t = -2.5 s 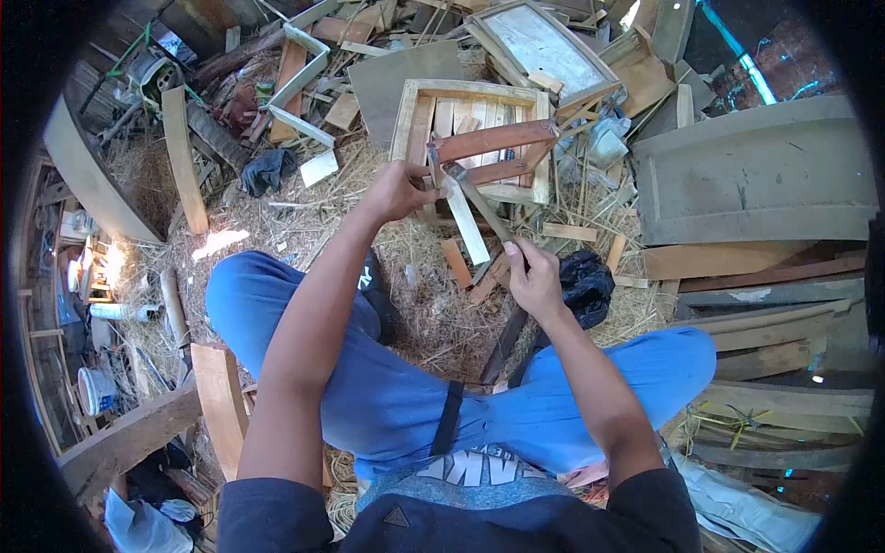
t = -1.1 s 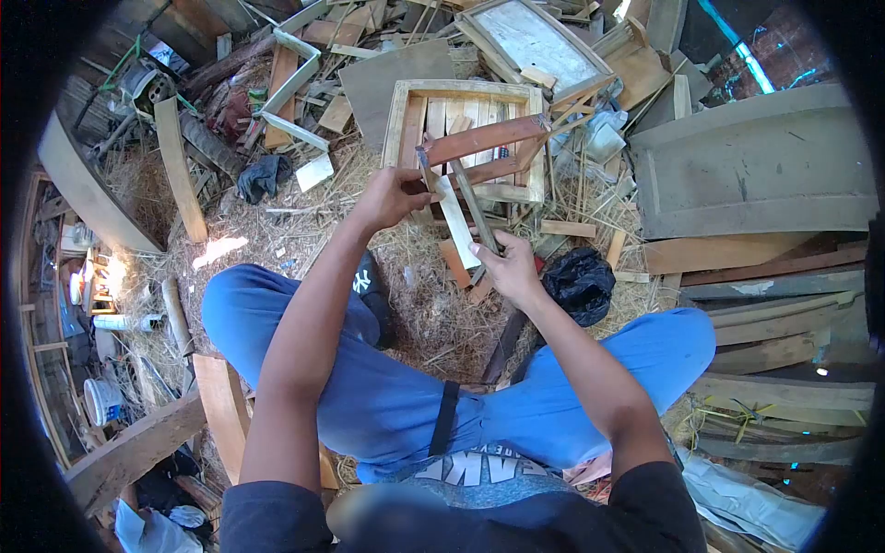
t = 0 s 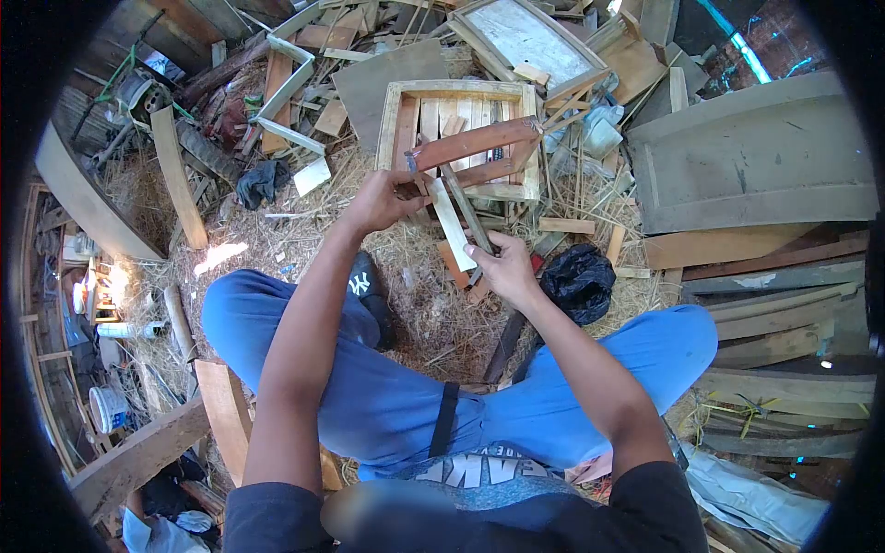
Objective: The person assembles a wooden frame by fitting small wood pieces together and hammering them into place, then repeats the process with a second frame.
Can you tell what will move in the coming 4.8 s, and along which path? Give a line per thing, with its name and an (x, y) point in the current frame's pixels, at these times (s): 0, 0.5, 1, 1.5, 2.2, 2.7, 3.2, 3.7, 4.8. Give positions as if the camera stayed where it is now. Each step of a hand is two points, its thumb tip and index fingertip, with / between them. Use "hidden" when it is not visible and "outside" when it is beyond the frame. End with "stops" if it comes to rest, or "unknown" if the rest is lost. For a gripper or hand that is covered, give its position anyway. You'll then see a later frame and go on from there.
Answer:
hammer with wooden handle: (472, 218) (466, 217) (465, 217) (468, 217) (511, 222) (512, 226) (510, 226) (490, 236) (487, 237)
right hand: (468, 246)/(466, 235) (467, 248)/(463, 231) (469, 251)/(462, 237) (469, 244)/(463, 231) (517, 239)/(518, 209) (519, 244)/(521, 215) (517, 245)/(517, 215) (506, 249)/(502, 219) (496, 252)/(493, 222)

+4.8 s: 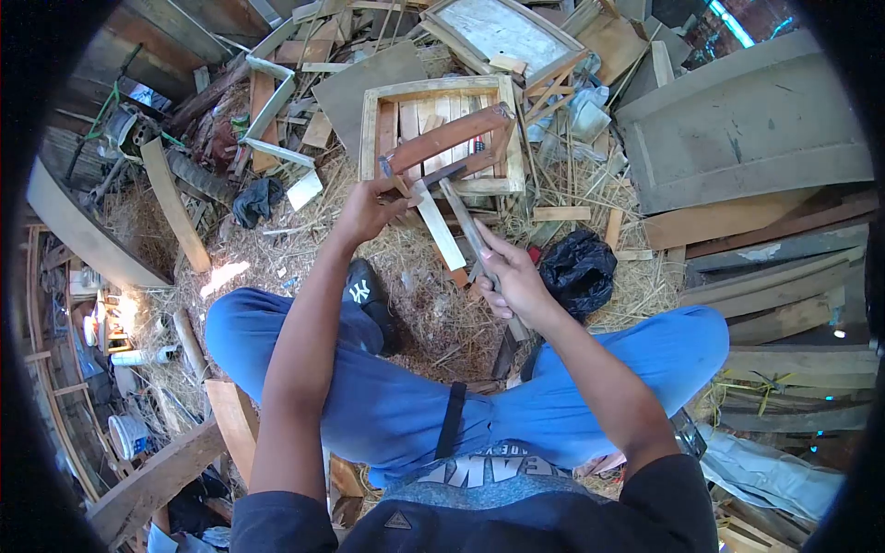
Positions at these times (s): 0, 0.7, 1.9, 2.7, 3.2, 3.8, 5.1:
hammer with wooden handle: (472, 235) (471, 219) (452, 214) (454, 212) (456, 211) (451, 213) (448, 221)
right hand: (482, 249)/(477, 219) (454, 251)/(474, 234) (446, 246)/(460, 217) (450, 245)/(451, 232) (453, 245)/(455, 232) (444, 246)/(449, 233) (440, 247)/(442, 246)

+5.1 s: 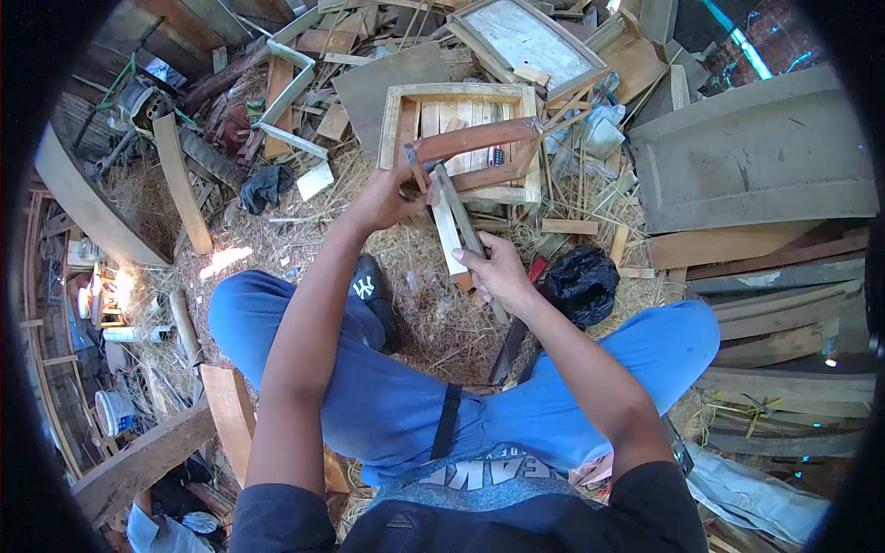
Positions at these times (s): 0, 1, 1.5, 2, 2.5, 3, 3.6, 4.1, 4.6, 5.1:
right hand: (455, 250)/(457, 249) (497, 253)/(496, 232) (499, 250)/(500, 233) (498, 250)/(500, 235) (500, 248)/(505, 234) (500, 249)/(502, 236) (466, 251)/(477, 248) (463, 249)/(471, 244) (468, 247)/(474, 240) (499, 256)/(500, 244)

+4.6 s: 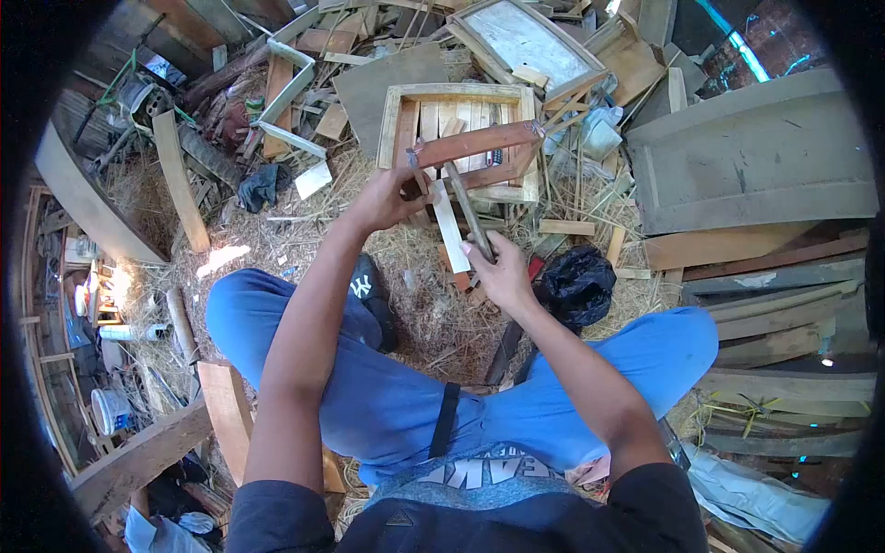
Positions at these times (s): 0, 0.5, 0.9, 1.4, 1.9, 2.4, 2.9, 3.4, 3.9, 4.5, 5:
right hand: (466, 246)/(472, 239) (497, 255)/(498, 243) (497, 250)/(499, 238) (500, 248)/(502, 230) (502, 248)/(503, 231) (501, 246)/(502, 237) (506, 247)/(508, 236) (505, 248)/(504, 231) (507, 246)/(509, 231) (506, 245)/(507, 234) (508, 238)/(509, 238)

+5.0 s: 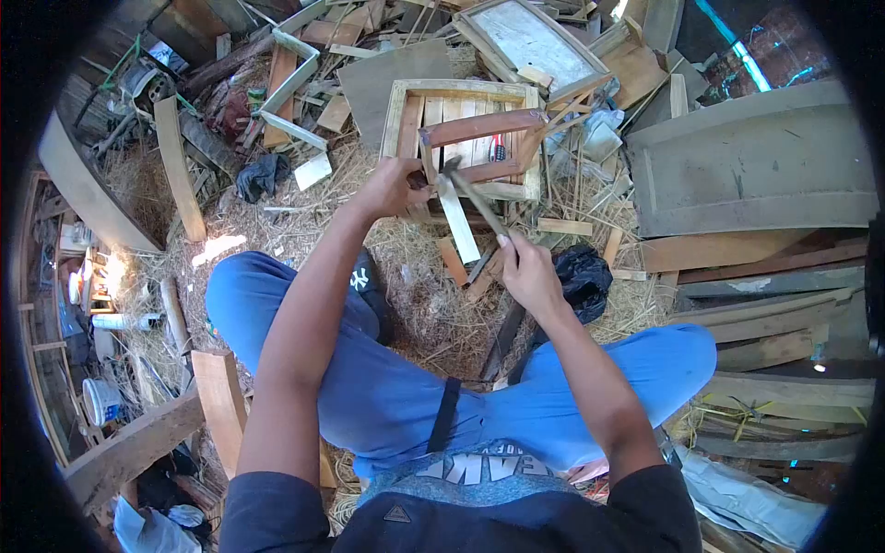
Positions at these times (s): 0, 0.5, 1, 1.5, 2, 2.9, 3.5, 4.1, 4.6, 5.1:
hammer with wooden handle: (488, 216) (528, 188) (572, 185) (556, 185) (560, 189) (551, 194) (558, 198) (593, 210) (545, 226) (536, 226)
small reddish-brown wooden frame: (483, 149) (464, 116) (470, 122) (499, 143) (498, 151) (481, 160) (491, 193) (491, 198) (490, 204) (503, 208)
short pale wood strip: (458, 221) (477, 206) (504, 177) (534, 195) (549, 199) (556, 143) (544, 151) (535, 139) stops
left hand: (428, 190)/(427, 178) (447, 175)/(445, 164) (482, 178)/(479, 179) (506, 201)/(507, 199) (430, 146)/(466, 162) (472, 183)/(471, 179) (417, 160)/(413, 163) (453, 193)/(428, 151) (460, 204)/(426, 159) (471, 212)/(430, 175)
right hand: (510, 233)/(511, 233) (528, 211)/(521, 223) (553, 192)/(548, 196) (543, 184)/(534, 181) (549, 179)/(542, 187) (531, 190)/(532, 198) (544, 199)/(544, 199) (578, 224)/(577, 216) (544, 264)/(556, 227) (537, 261)/(548, 226)

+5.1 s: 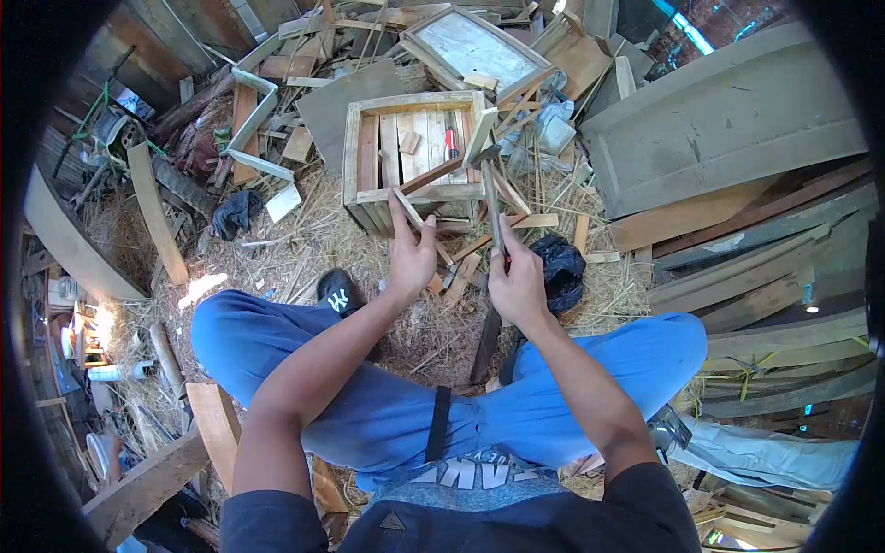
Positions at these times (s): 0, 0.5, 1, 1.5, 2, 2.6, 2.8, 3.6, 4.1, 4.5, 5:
hammer with wooden handle: (494, 217) (493, 214) (493, 216) (499, 210) (526, 186) (511, 178) (511, 174) (505, 160) (504, 159) (506, 163) (521, 216)
small reddish-brown wooden frame: (460, 206) (461, 205) (463, 203) (447, 200) (443, 181) (441, 174) (441, 168) (421, 154) (434, 140) stops
short pale wood strip: (480, 138) (478, 137) (486, 142) (435, 179) (440, 178) (444, 177) (444, 172) (427, 151) (416, 133) (432, 162) (464, 192)
left hand: (430, 214)/(388, 185) (434, 217)/(391, 191) (435, 215)/(388, 188) (427, 210)/(384, 183) (413, 180)/(395, 151) (420, 176)/(420, 172) (427, 170)/(428, 166) (407, 147)/(406, 142) (392, 136)/(389, 133) (414, 168)/(409, 163) (453, 207)/(451, 195)
right hand: (499, 250)/(505, 215) (502, 248)/(508, 211) (497, 250)/(505, 213) (507, 240)/(511, 204) (511, 214)/(528, 189) (487, 191)/(501, 182) (491, 182)/(505, 173) (482, 160)/(486, 154) (484, 156)/(489, 150) (491, 159)/(490, 156) (524, 244)/(526, 223)

